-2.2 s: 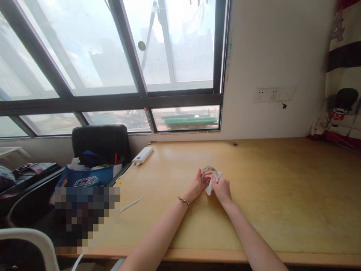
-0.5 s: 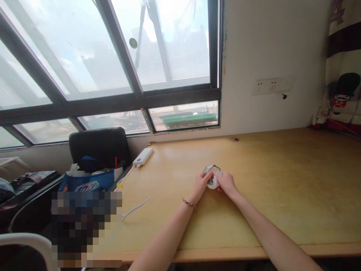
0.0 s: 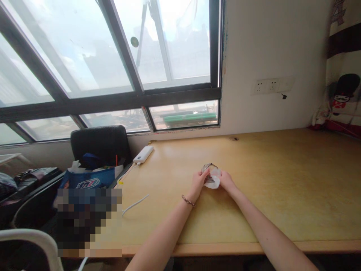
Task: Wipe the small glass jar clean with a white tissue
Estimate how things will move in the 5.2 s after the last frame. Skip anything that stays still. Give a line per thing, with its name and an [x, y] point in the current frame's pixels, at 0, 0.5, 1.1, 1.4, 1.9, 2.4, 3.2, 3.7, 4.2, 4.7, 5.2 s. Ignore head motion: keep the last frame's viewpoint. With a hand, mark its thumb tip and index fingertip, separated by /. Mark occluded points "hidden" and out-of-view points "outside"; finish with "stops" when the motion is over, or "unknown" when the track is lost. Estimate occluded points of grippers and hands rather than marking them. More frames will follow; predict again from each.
white tissue: [214, 179] [218, 178] [218, 178] [218, 178] [218, 173] [217, 170] [218, 171] [220, 168] [219, 173] [218, 171] [218, 177]
left hand: [208, 169]/[212, 175] [210, 171]/[214, 175] [211, 175]/[214, 179] [210, 174]/[214, 181] [219, 183]/[218, 173] [218, 181]/[217, 175] [216, 178]/[213, 173] [218, 179]/[213, 170] [213, 176]/[211, 171] stops
right hand: [212, 174]/[212, 176] [218, 170]/[218, 174] [217, 171]/[217, 173] [216, 172]/[216, 174] [220, 169]/[218, 169] [219, 170]/[216, 167] [220, 171]/[218, 168] [222, 170]/[220, 168] [219, 168]/[220, 176] [222, 170]/[221, 169] [215, 174]/[213, 174]

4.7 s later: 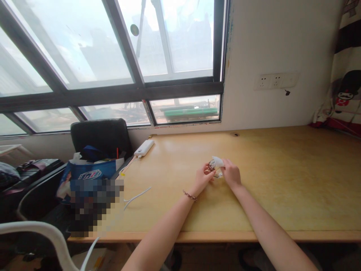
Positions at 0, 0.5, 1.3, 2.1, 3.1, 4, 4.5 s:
white tissue: [218, 165] [218, 170] [214, 167] [209, 176] [198, 161] [217, 175] [216, 173]
left hand: [215, 171]/[213, 166] [214, 169]/[211, 165] [214, 168]/[213, 167] [207, 169]/[205, 166] [198, 161]/[196, 159] [218, 180]/[223, 176] [219, 177]/[218, 169]
right hand: [222, 164]/[221, 163] [215, 167]/[213, 168] [215, 166]/[213, 165] [208, 170]/[211, 166] [214, 163]/[213, 169] [220, 160]/[214, 164] [219, 160]/[211, 165]

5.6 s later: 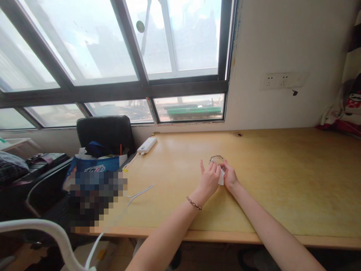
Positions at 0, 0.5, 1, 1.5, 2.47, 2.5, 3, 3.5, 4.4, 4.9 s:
white tissue: [221, 175] [221, 176] [219, 172] [219, 171] [217, 174] [217, 174] [207, 164] [211, 165] [220, 167] [206, 167]
left hand: [217, 175]/[220, 170] [218, 182]/[223, 174] [220, 175]/[218, 169] [221, 180]/[224, 170] [214, 179]/[224, 171] [214, 179]/[223, 172] [207, 166]/[211, 164] unknown
right hand: [224, 160]/[220, 165] [223, 161]/[219, 166] [221, 162]/[217, 166] [224, 161]/[215, 164] [224, 161]/[218, 164] [225, 161]/[218, 164] [232, 160]/[224, 162] [232, 158]/[225, 162] [225, 160]/[222, 160] [225, 160]/[223, 162]

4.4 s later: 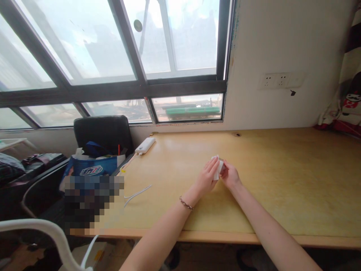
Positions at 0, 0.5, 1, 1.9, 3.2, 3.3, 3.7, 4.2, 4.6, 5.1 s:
small clear glass jar: [221, 168] [215, 165] [210, 164] [219, 168] [224, 165] [225, 165] [226, 165] [223, 166] [217, 170] [217, 171]
white tissue: [217, 168] [204, 167] [200, 167] [210, 172] [215, 172] [216, 170] [224, 169] [224, 172] [221, 170] [210, 170]
left hand: [219, 176]/[221, 162] [202, 159]/[211, 160] [196, 158]/[206, 158] [209, 166]/[213, 160] [213, 173]/[219, 163] [213, 173]/[219, 163] [217, 179]/[227, 171] [219, 183]/[230, 174] [220, 176]/[226, 168] [210, 170]/[215, 162]
right hand: [223, 161]/[220, 160] [222, 160]/[220, 162] [219, 163]/[218, 162] [224, 161]/[225, 167] [229, 163]/[229, 164] [229, 163]/[230, 165] [232, 163]/[234, 167] [229, 164]/[232, 168] [222, 164]/[220, 164] [222, 164]/[221, 165]

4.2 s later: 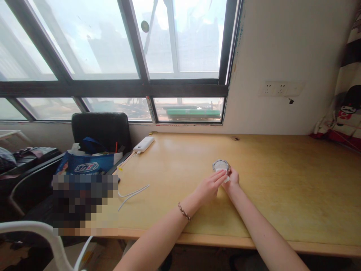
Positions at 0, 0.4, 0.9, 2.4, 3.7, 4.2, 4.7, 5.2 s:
small clear glass jar: [222, 169] [215, 172] [216, 173] [224, 168] [217, 172] stops
white tissue: [223, 175] [219, 172] [209, 173] [219, 173] [215, 172] [209, 174] stops
left hand: [217, 185]/[229, 177] [218, 179]/[224, 171] [209, 172]/[214, 164] [216, 179]/[225, 172] [213, 174]/[217, 166] [209, 170]/[212, 165] [212, 171]/[214, 172] [209, 170]/[214, 166]
right hand: [228, 167]/[230, 171] [220, 167]/[218, 167] [221, 167]/[219, 168] [231, 166]/[234, 172] [221, 166]/[219, 167] [222, 166]/[220, 168] unknown

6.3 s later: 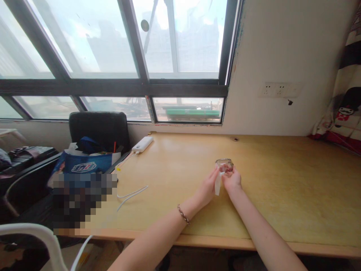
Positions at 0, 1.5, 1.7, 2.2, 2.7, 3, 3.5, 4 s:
small clear glass jar: [225, 166] [212, 173] [216, 170] [220, 165] [220, 166] [224, 166] [217, 169] [213, 165]
white tissue: [218, 181] [202, 173] [203, 173] [208, 177] [211, 177] [217, 177] [210, 174] [205, 181]
left hand: [217, 182]/[221, 168] [203, 169]/[210, 164] [205, 171]/[211, 167] [212, 177]/[216, 173] [209, 173]/[212, 164] [214, 179]/[224, 170] [210, 172]/[213, 162] [208, 172]/[212, 174]
right hand: [231, 164]/[230, 167] [221, 166]/[220, 174] [223, 166]/[223, 169] [229, 163]/[228, 167] [229, 163]/[227, 167] [231, 163]/[230, 168] [223, 163]/[222, 170] [213, 170]/[213, 173]

